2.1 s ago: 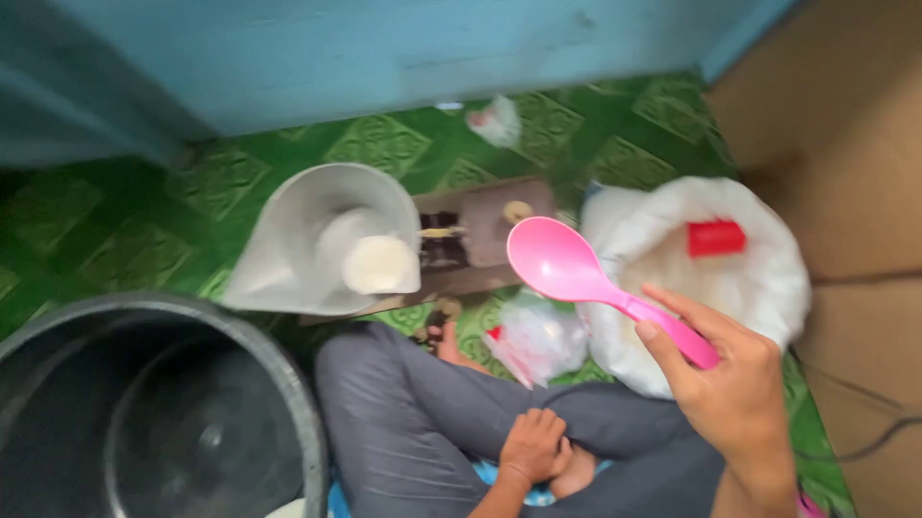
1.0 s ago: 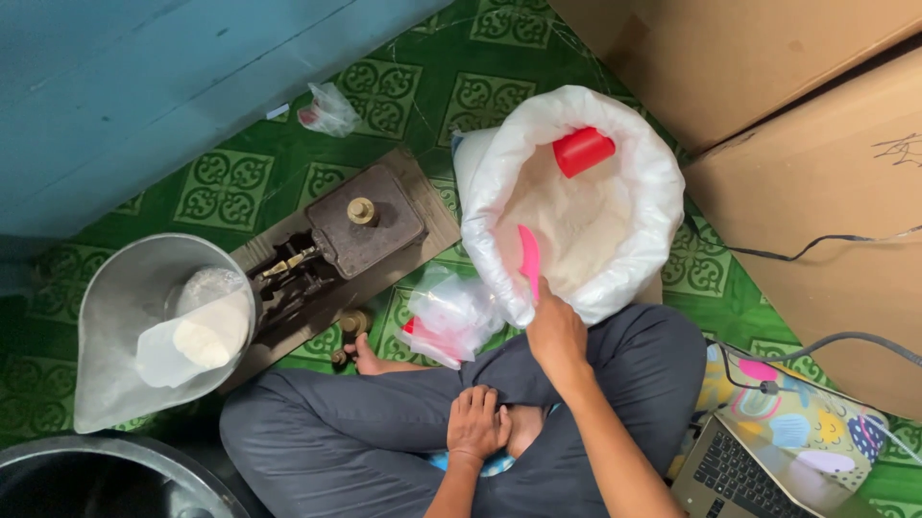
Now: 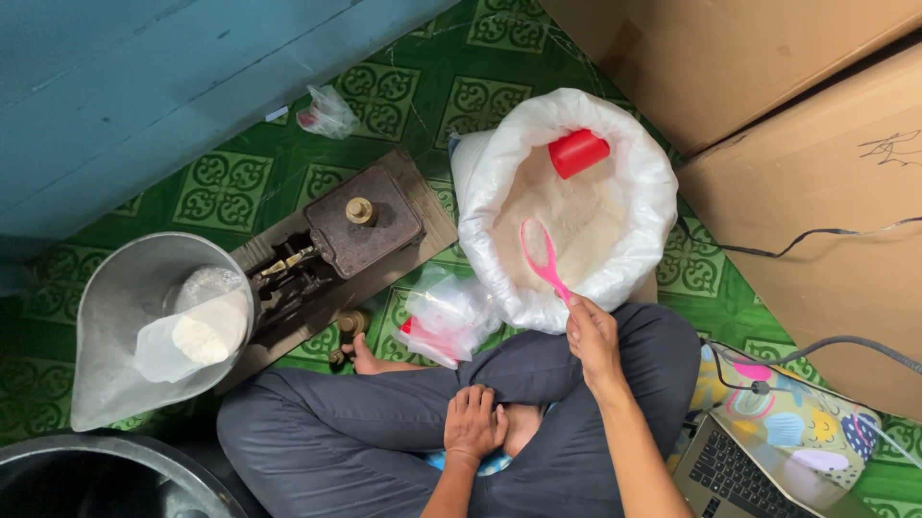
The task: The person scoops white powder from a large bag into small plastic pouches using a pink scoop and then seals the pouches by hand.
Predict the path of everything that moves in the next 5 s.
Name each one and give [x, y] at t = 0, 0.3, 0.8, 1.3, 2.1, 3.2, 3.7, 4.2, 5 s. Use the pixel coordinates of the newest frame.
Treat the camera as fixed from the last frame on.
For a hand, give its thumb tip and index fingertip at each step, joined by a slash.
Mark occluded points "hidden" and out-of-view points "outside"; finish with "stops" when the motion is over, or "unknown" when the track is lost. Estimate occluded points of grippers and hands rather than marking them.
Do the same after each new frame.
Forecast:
pink plastic spoon: [546, 265] [548, 263] [576, 265] [558, 260] [347, 309] [144, 377] [174, 362] [179, 357] [167, 363]
right hand: [570, 299]/[554, 294] [572, 298]/[562, 286] [591, 298]/[585, 283] [580, 293]/[580, 279] [395, 332]/[389, 300] [146, 380]/[189, 358] [188, 374]/[206, 336] [209, 371]/[205, 339] [239, 373]/[194, 360]

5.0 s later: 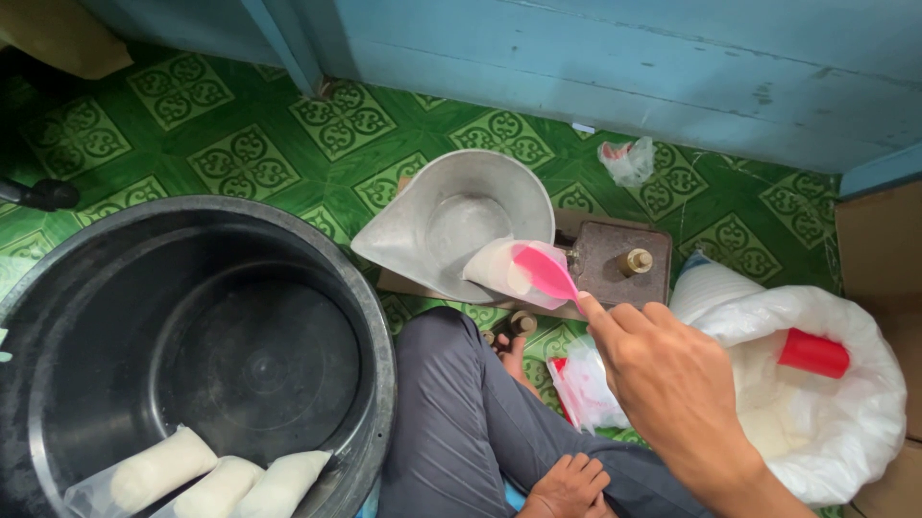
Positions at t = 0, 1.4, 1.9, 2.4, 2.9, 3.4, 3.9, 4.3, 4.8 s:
pink plastic spoon: [553, 279] [586, 287] [684, 313] [784, 378] [831, 454] [833, 397] [800, 383] [786, 400] [758, 408]
right hand: [613, 337]/[586, 298] [623, 331]/[614, 299] [719, 373]/[725, 329] [806, 437]/[815, 408] [828, 509]/[832, 469] [790, 434]/[813, 416] [779, 417]/[780, 409] [767, 439]/[777, 416] [758, 468]/[754, 428]

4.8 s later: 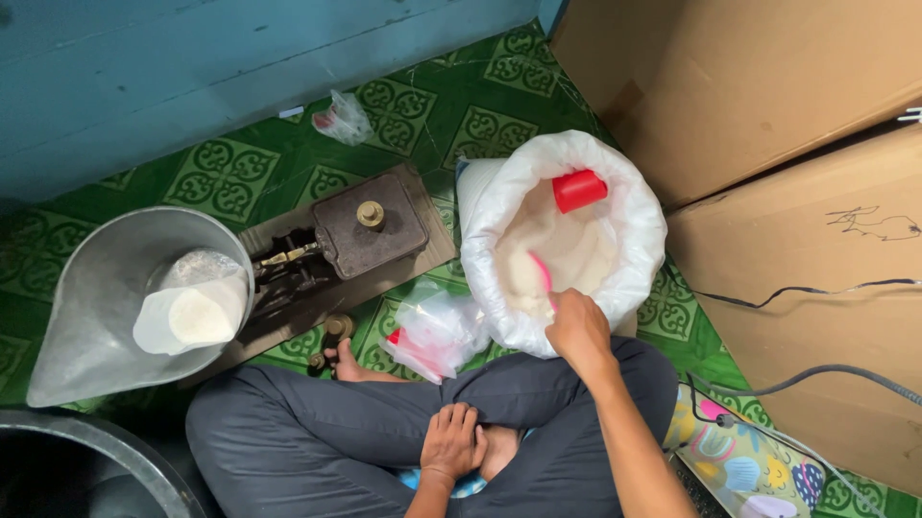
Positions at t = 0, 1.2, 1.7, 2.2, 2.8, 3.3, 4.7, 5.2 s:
pink plastic spoon: [543, 275] [590, 263] [571, 287] [546, 279] [586, 248] [618, 250] [569, 276] [551, 277]
right hand: [564, 326]/[553, 293] [592, 285]/[597, 289] [579, 302]/[569, 292] [552, 330]/[550, 300] [596, 300]/[591, 271] [624, 285]/[626, 277] [586, 304]/[584, 280] [572, 317]/[557, 293]

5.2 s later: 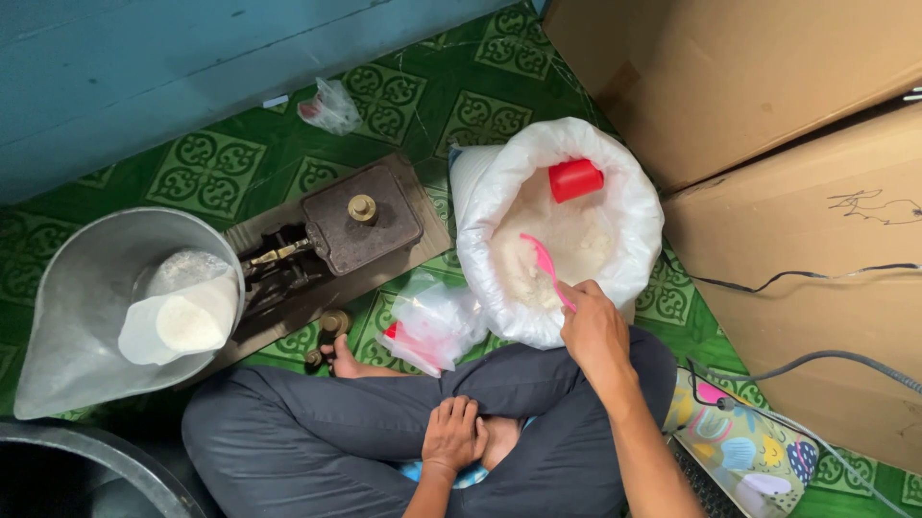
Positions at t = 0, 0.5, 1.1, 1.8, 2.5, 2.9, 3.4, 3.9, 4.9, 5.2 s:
pink plastic spoon: [547, 268] [574, 280] [549, 297] [557, 271] [551, 289] [545, 284] [540, 277] [545, 279] [565, 282] [560, 282]
right hand: [570, 308]/[554, 284] [599, 316]/[592, 294] [574, 330]/[562, 310] [587, 306]/[578, 286] [584, 319]/[574, 304] [555, 328]/[554, 302] [552, 318]/[549, 290] [561, 321]/[559, 298] [575, 318]/[579, 300] [580, 319]/[580, 303]

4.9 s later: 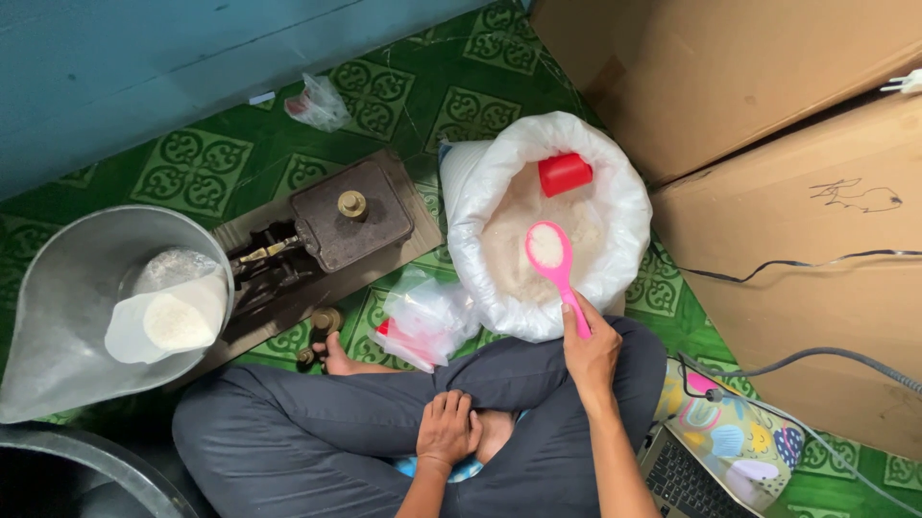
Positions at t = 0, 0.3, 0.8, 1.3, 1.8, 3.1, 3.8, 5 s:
pink plastic spoon: [558, 272] [552, 272] [456, 293] [313, 349] [199, 354] [118, 355] [115, 353] [247, 331]
right hand: [568, 307]/[572, 290] [573, 308]/[572, 293] [492, 326]/[495, 302] [362, 379]/[356, 338] [226, 371]/[241, 336] [125, 353]/[166, 326] [118, 351]/[168, 331] [296, 349]/[289, 313]

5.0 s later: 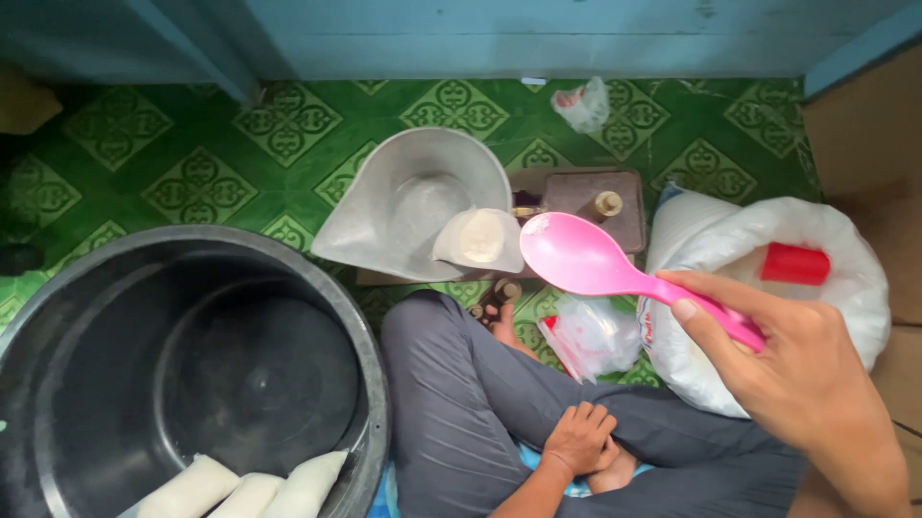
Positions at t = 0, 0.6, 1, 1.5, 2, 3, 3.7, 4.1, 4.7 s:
pink plastic spoon: [622, 275] [801, 338] [772, 355] [777, 338] [743, 337] [732, 336] [743, 337] [769, 351] [767, 352]
left hand: [608, 440]/[607, 426] [610, 441]/[605, 433] [611, 441]/[607, 426] [615, 445]/[610, 432] [527, 476]/[530, 464] [498, 497]/[455, 433] [498, 494]/[455, 433] [490, 489]/[444, 432] [487, 486]/[434, 431]
right hand: [683, 311]/[669, 278] [833, 390]/[825, 371] [773, 411]/[781, 381] [775, 340]/[775, 337] [733, 338]/[730, 329] [726, 344]/[723, 328] [737, 340]/[735, 327] [795, 361]/[786, 346] [807, 377]/[786, 362]

